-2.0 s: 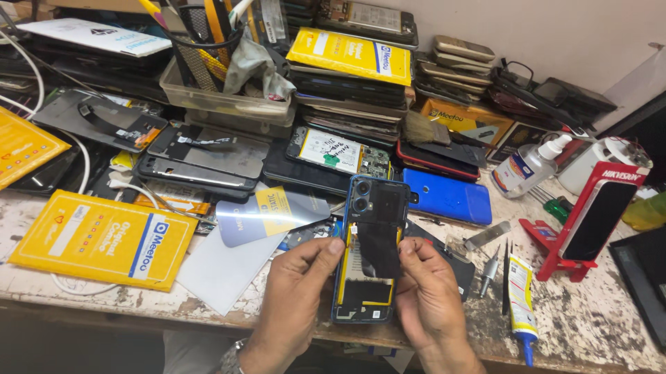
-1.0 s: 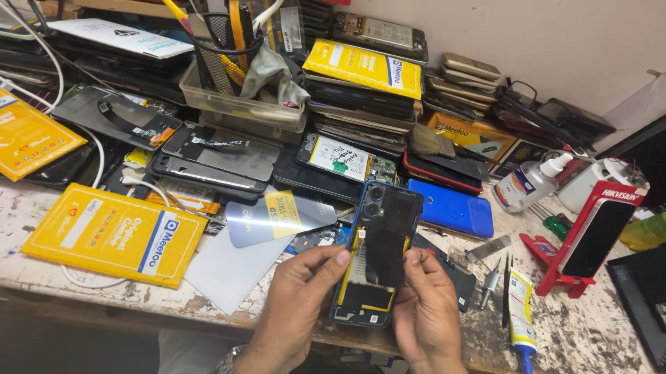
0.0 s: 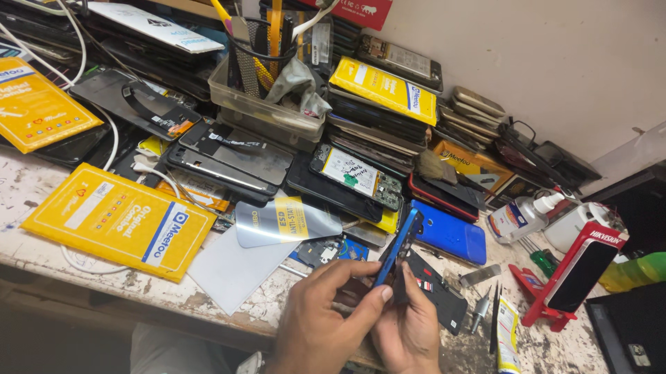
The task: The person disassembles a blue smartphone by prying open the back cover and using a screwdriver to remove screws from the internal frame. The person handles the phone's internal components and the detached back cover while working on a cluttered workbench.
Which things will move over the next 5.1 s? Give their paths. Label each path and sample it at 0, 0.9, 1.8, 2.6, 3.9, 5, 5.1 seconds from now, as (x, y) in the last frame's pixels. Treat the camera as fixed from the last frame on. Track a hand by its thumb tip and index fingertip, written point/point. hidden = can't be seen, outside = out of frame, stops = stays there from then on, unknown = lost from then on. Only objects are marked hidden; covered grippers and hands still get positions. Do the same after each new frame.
blue smartphone with exposed back: (395, 260) (365, 334) (358, 338) (362, 341) (361, 336) (353, 315) (352, 317)
left hand: (382, 295)/(376, 271) (325, 358)/(352, 327) (321, 358)/(345, 340) (339, 355)/(347, 331) (345, 341)/(344, 327) (357, 295)/(350, 292) (355, 294)/(347, 291)
right hand: (410, 270)/(393, 264) (382, 344)/(393, 332) (379, 360)/(389, 349) (375, 359)/(380, 339) (369, 343)/(366, 329) (373, 307)/(364, 313) (370, 309)/(362, 315)

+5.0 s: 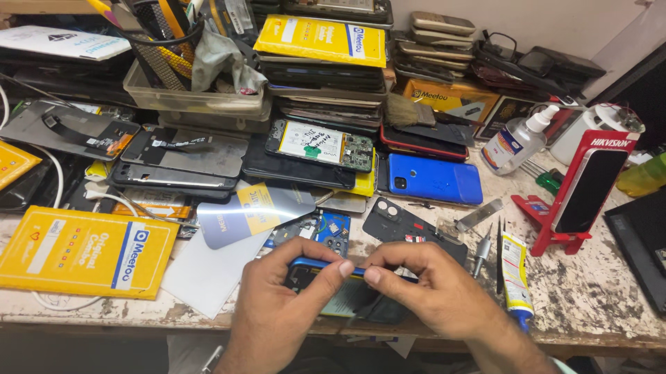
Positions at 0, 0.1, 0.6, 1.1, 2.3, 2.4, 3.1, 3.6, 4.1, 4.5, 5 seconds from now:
blue smartphone with exposed back: (349, 288) (348, 289) (348, 298) (348, 286) (345, 239) (357, 251) (349, 301) (323, 333) (320, 316) (368, 278) (372, 278)
silver precision screwdriver: (483, 250) (483, 250) (483, 250) (483, 250) (483, 250) (483, 250) (483, 250) (483, 250) (483, 250) (484, 248) (550, 295)
left hand: (345, 269)/(339, 267) (343, 268)/(337, 267) (320, 260)/(336, 264) (309, 241)/(331, 247) (287, 288)/(288, 262) (315, 307)/(304, 259) (344, 307)/(346, 264) (314, 359)/(313, 316) (315, 331)/(303, 275) (367, 276)/(372, 238) (378, 293)/(379, 240)
right hand: (369, 275)/(365, 281) (367, 278)/(363, 283) (375, 283)/(367, 282) (375, 278)/(362, 275) (412, 244)/(409, 209) (404, 251)/(403, 217) (393, 271)/(390, 272) (379, 295)/(376, 299) (455, 271)/(455, 255) (472, 253)/(481, 246) (531, 298)/(537, 275)

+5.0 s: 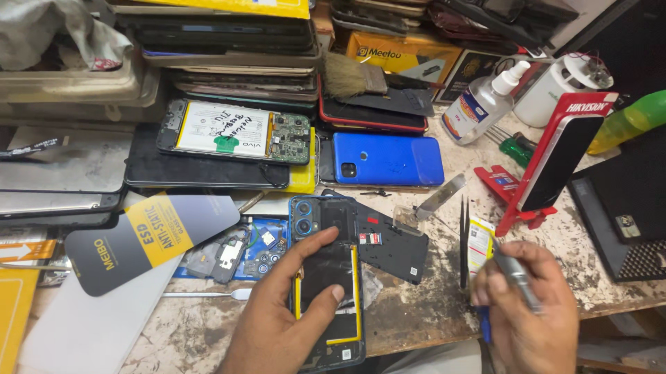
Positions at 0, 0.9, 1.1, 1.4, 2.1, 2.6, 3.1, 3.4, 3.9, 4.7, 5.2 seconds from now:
blue smartphone with exposed back: (327, 278) (320, 279) (322, 274) (321, 265) (318, 261) (318, 257) (319, 255) (318, 257) (314, 253) (310, 258) (305, 258)
silver precision screwdriver: (514, 274) (441, 262) (441, 253) (449, 263) (449, 274) (421, 321) (414, 322) (407, 326) (410, 311) (397, 314) (381, 318)
left hand: (334, 295)/(333, 232) (334, 302)/(336, 254) (337, 298)/(333, 252) (336, 283)/(333, 232) (334, 280)/(327, 228) (333, 280)/(328, 225) (333, 283)/(330, 226) (335, 282)/(331, 225) (333, 278)/(325, 220) (326, 278)/(317, 221) (319, 280)/(311, 216)
right hand: (496, 277)/(501, 251) (430, 270)/(461, 253) (431, 260)/(459, 245) (439, 265)/(468, 265) (443, 278)/(468, 277) (417, 324)/(445, 320) (409, 327)/(434, 323) (402, 334)/(419, 334) (421, 325)/(431, 305) (410, 340)/(413, 304) (386, 340)/(384, 305)

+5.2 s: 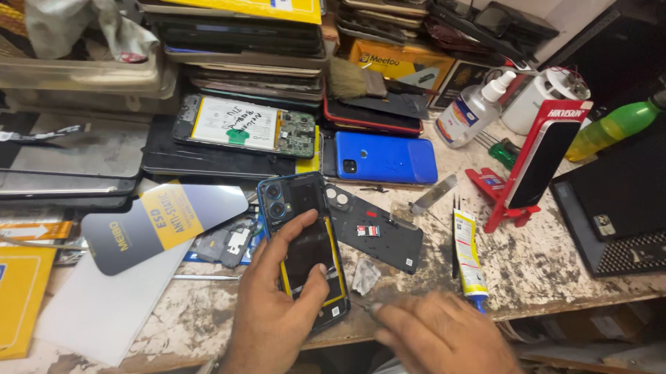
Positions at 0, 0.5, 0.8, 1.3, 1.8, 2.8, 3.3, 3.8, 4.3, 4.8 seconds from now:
blue smartphone with exposed back: (306, 250) (303, 255) (303, 258) (299, 256) (303, 253) (302, 248) (301, 248) (303, 249) (312, 255) (319, 254)
silver precision screwdriver: (377, 310) (366, 306) (381, 326) (382, 321) (384, 316) (380, 306) (435, 262) (430, 251) (415, 273) (391, 282)
left hand: (319, 271)/(312, 211) (319, 278)/(311, 216) (318, 278)/(311, 216) (318, 276)/(308, 216) (319, 278)/(310, 220) (315, 275)/(306, 215) (321, 283)/(307, 216) (310, 278)/(316, 228) (332, 266)/(334, 249) (341, 266)/(341, 260)
right hand: (381, 332)/(380, 298) (388, 344)/(377, 312) (382, 348)/(380, 318) (370, 343)/(366, 310) (385, 342)/(382, 315) (379, 313)/(381, 288) (436, 273)/(441, 263) (423, 254)/(428, 248) (424, 283)/(436, 276) (398, 289)/(410, 285)

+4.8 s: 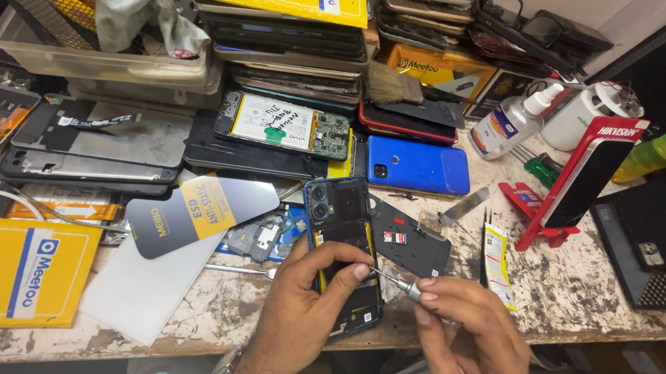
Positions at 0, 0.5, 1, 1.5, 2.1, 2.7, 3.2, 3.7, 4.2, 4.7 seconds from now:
blue smartphone with exposed back: (342, 256) (344, 257) (345, 257) (347, 257) (337, 225) (337, 225) (335, 224) (330, 226) (329, 227) (324, 228)
silver precision screwdriver: (413, 291) (411, 290) (414, 289) (419, 282) (399, 319) (383, 310) (401, 310) (375, 308) (384, 316) (363, 313)
left hand: (363, 270)/(364, 264) (364, 269)/(364, 263) (361, 266)/(361, 261) (355, 265)/(361, 245) (346, 275)/(340, 196) (347, 275)/(344, 196) (346, 272)/(340, 200) (343, 275)/(333, 199) (341, 274)/(333, 200) (335, 278)/(328, 205)
right hand: (419, 299)/(433, 296) (418, 298)/(431, 293) (421, 298)/(435, 294) (422, 294)/(439, 291) (405, 332)/(418, 324) (399, 335)/(398, 319) (412, 325)/(414, 297) (394, 340)/(382, 305) (390, 345)/(380, 309) (374, 330)/(374, 307)

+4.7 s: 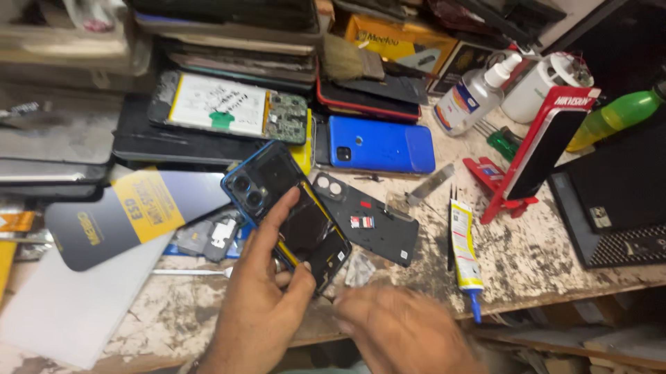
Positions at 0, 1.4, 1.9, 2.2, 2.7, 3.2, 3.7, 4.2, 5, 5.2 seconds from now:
blue smartphone with exposed back: (289, 218) (309, 241) (308, 242) (306, 242) (307, 241) (290, 221) (291, 220) (287, 221) stops
silver precision screwdriver: (335, 302) (406, 272) (397, 275) (395, 276) (395, 277) (380, 299) (378, 297) (376, 301) (367, 304) (362, 306)
left hand: (305, 269)/(292, 194) (336, 273)/(342, 257) (331, 270)/(333, 261) (331, 268)/(333, 262) (331, 269)/(333, 253) (311, 265)/(308, 203) (316, 263)/(315, 203) (307, 268)/(301, 202) stops
right hand: (348, 318)/(346, 296) (420, 268)/(432, 256) (411, 274)/(428, 262) (407, 277)/(429, 265) (406, 280)/(429, 268) (381, 307)/(400, 297) (374, 312)/(383, 276) (388, 329)/(392, 297) (385, 335)/(376, 312) (381, 330)/(371, 307)

